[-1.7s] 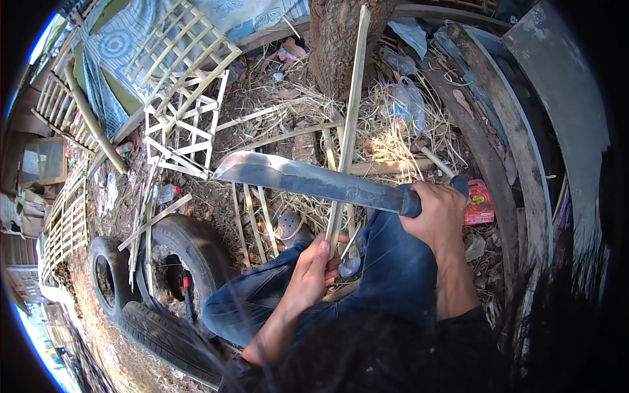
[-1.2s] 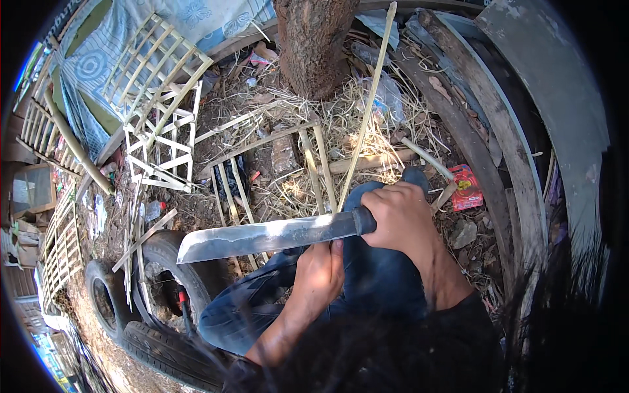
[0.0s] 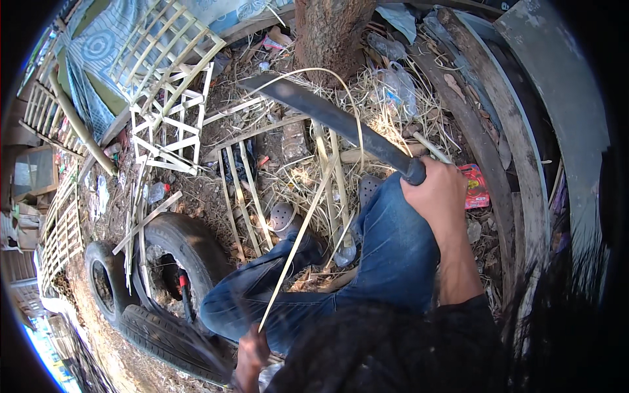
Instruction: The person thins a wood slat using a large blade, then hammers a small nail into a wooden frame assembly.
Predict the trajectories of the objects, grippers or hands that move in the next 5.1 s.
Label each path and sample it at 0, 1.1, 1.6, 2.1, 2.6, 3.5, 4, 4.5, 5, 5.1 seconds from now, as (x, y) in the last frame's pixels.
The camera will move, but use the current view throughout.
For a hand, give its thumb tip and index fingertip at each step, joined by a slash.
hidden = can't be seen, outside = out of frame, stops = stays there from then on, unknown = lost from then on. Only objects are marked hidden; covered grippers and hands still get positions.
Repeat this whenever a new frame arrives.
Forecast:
machete with black handle: (349, 128) (329, 197) (327, 207) (328, 164) (349, 93) (426, 43) (452, 56) (461, 68) (486, 92) (485, 90)
long pale bamboo slat: (300, 236) (363, 129) (364, 137) (341, 199) (265, 195) (358, 142) (380, 129) (387, 129) (386, 144) (379, 146)
left hand: (263, 332)/(264, 327) (336, 238)/(346, 240) (333, 255)/(333, 257) (299, 310)/(299, 310) (271, 298)/(279, 302) outside outside/(514, 384) outside/(466, 358) (279, 256)/(250, 233) (282, 254)/(270, 243)
right hand: (405, 178)/(419, 173) (398, 194)/(406, 178) (389, 201)/(398, 184) (392, 183)/(404, 166) (399, 158)/(410, 156) (362, 123)/(376, 127) (380, 121)/(395, 125) (388, 117)/(403, 123) (415, 110)/(429, 112) (419, 107)/(430, 109)

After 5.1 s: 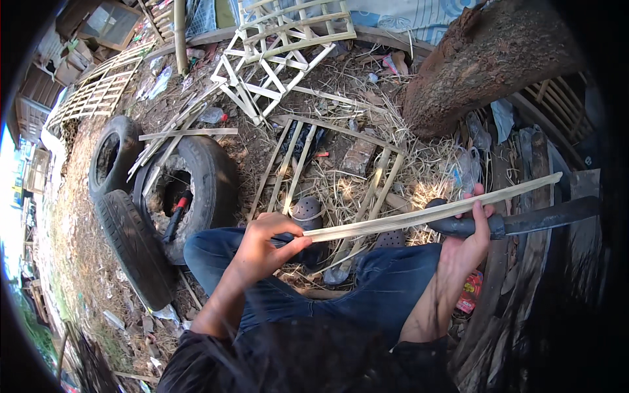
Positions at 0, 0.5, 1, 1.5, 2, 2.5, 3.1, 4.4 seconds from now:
machete with black handle: (531, 221) (510, 224) (509, 218) (501, 222) (490, 201) (504, 211) (503, 226) (495, 227)
long pale bamboo slat: (437, 213) (427, 212) (416, 214) (416, 211) (391, 196) (398, 203) (401, 211) (404, 214)
left hand: (308, 246)/(304, 230) (299, 231)/(298, 219) (292, 226)/(284, 212) (377, 236)/(386, 208) (285, 187)/(313, 174) (255, 190)/(259, 176) (253, 204)/(254, 198) (414, 225)/(372, 177)
right hand: (479, 202)/(485, 209) (497, 209)/(490, 189) (489, 210)/(487, 190) (477, 212)/(476, 194) (467, 215)/(465, 205) (470, 223)/(471, 208) (482, 229)/(472, 204) (476, 229)/(468, 213)

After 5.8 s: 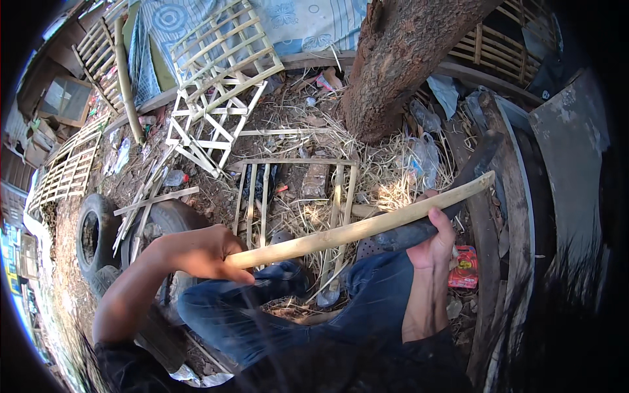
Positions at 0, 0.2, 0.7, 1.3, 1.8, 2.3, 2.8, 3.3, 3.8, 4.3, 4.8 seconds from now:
machete with black handle: (452, 204) (471, 194) (357, 126) (361, 145) (298, 190) (329, 181) (292, 195) (269, 269) (271, 274) (358, 152) (271, 262)
long pale bamboo slat: (359, 230) (345, 193) (367, 181) (371, 201) (336, 190) (342, 214) (323, 188) (335, 207) (332, 210) (331, 229) (327, 208)
left hand: (250, 282)/(235, 267) (277, 269)/(253, 280) (321, 240)/(314, 244) (301, 283)/(297, 277) (292, 286)/(293, 290) (287, 300)/(285, 304) (283, 293)/(288, 309) (300, 309)/(286, 317) (312, 314)/(293, 310) (296, 329)/(285, 320) (308, 284)/(301, 286)
right hand: (435, 209)/(429, 194) (441, 203)/(448, 196) (381, 229)/(385, 220) (399, 224)/(405, 213) (362, 243)/(363, 225) (382, 236)/(385, 225) (354, 251)/(359, 233) (334, 280)/(337, 261) (337, 282)/(341, 265) (389, 226)/(397, 222) (333, 279)/(342, 268)

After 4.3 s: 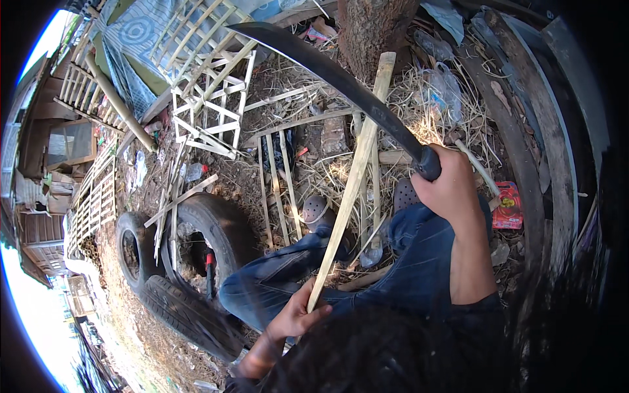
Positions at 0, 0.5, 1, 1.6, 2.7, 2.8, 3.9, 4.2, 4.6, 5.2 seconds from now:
machete with black handle: (359, 96) (294, 240) (314, 170) (298, 158) (410, 73) (383, 91) (295, 212) (303, 147) (366, 118) (404, 123)
long pale bamboo slat: (352, 189) (341, 167) (350, 180) (315, 187) (299, 237) (281, 221) (314, 141) (322, 131) (365, 178) (379, 186)
left hand: (333, 305)/(320, 297) (337, 257)/(331, 258) (323, 271)/(316, 255) (301, 280)/(302, 278) (286, 317)/(285, 318) (279, 308)/(279, 312) (304, 263)/(326, 268) (308, 253)/(333, 259) (360, 262)/(357, 254) (351, 292)/(349, 260)
right hand: (414, 174)/(423, 168) (364, 245)/(371, 232) (385, 200)/(394, 192) (374, 203)/(379, 194) (430, 149)/(438, 151) (419, 164)/(426, 164) (377, 225)/(379, 207) (372, 216)/(380, 203) (355, 218)/(366, 221) (372, 203)/(388, 205)

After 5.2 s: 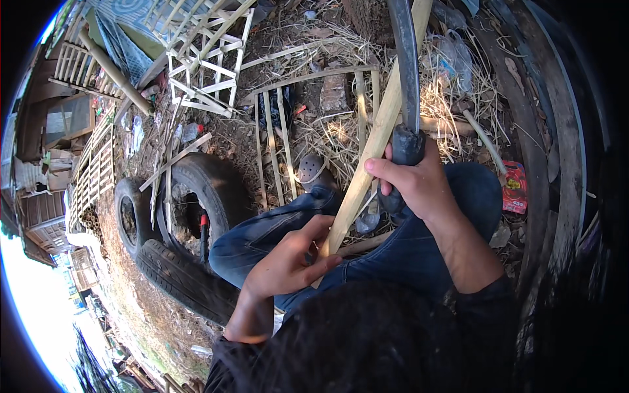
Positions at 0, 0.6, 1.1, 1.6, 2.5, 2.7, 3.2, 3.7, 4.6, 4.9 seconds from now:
machete with black handle: (409, 74) (410, 73) (351, 73) (319, 90) (451, 32) (288, 149) (340, 71) (279, 186) (271, 203) (350, 55)
long pale bamboo slat: (377, 142) (380, 148) (318, 122) (329, 191) (296, 158) (328, 150) (345, 194) (324, 168) (318, 175) (323, 242)
left hand: (341, 260)/(341, 224) (335, 290)/(353, 241) (380, 265)/(376, 229) (297, 211)/(279, 185) (282, 206)/(282, 217) (313, 210)/(321, 208) (309, 260)/(311, 265) (306, 236)/(312, 234) (298, 251)/(301, 259) (292, 277)/(290, 283)
right hand: (369, 160)/(387, 165) (372, 155)/(390, 161) (349, 185)/(356, 178) (344, 204)/(360, 193) (421, 141)/(431, 141) (376, 187)/(380, 167) (416, 146)/(423, 138) (363, 203)/(367, 185) (355, 207)/(360, 190) (413, 133)/(419, 125)

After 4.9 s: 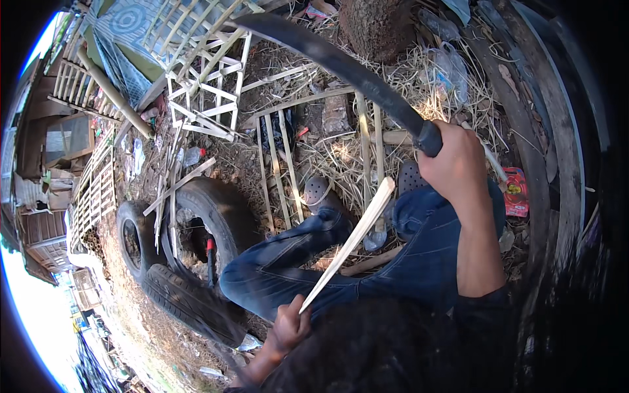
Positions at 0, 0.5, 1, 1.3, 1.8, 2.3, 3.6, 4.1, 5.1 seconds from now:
machete with black handle: (359, 78) (415, 42) hidden hidden hidden hidden hidden hidden hidden
long pale bamboo slat: (336, 263) (294, 209) (302, 207) (306, 201) (306, 197) (291, 183) (354, 176) (349, 189) (344, 180)
left hand: (308, 299)/(305, 305) (282, 274)/(284, 285) (312, 250)/(308, 253) (311, 236)/(312, 238) (307, 231)/(319, 237) (296, 214)/(310, 224) (361, 173)/(358, 181) (357, 192)/(357, 200) (351, 183)/(347, 188)
right hand: (422, 153)/(427, 145) (466, 144)/(473, 134) (491, 178)/(498, 172) (486, 178)/(492, 171) (480, 175)/(486, 165) (471, 144)/(478, 120) (419, 201)/(424, 172) (416, 210)/(420, 182) (388, 162)/(382, 136)

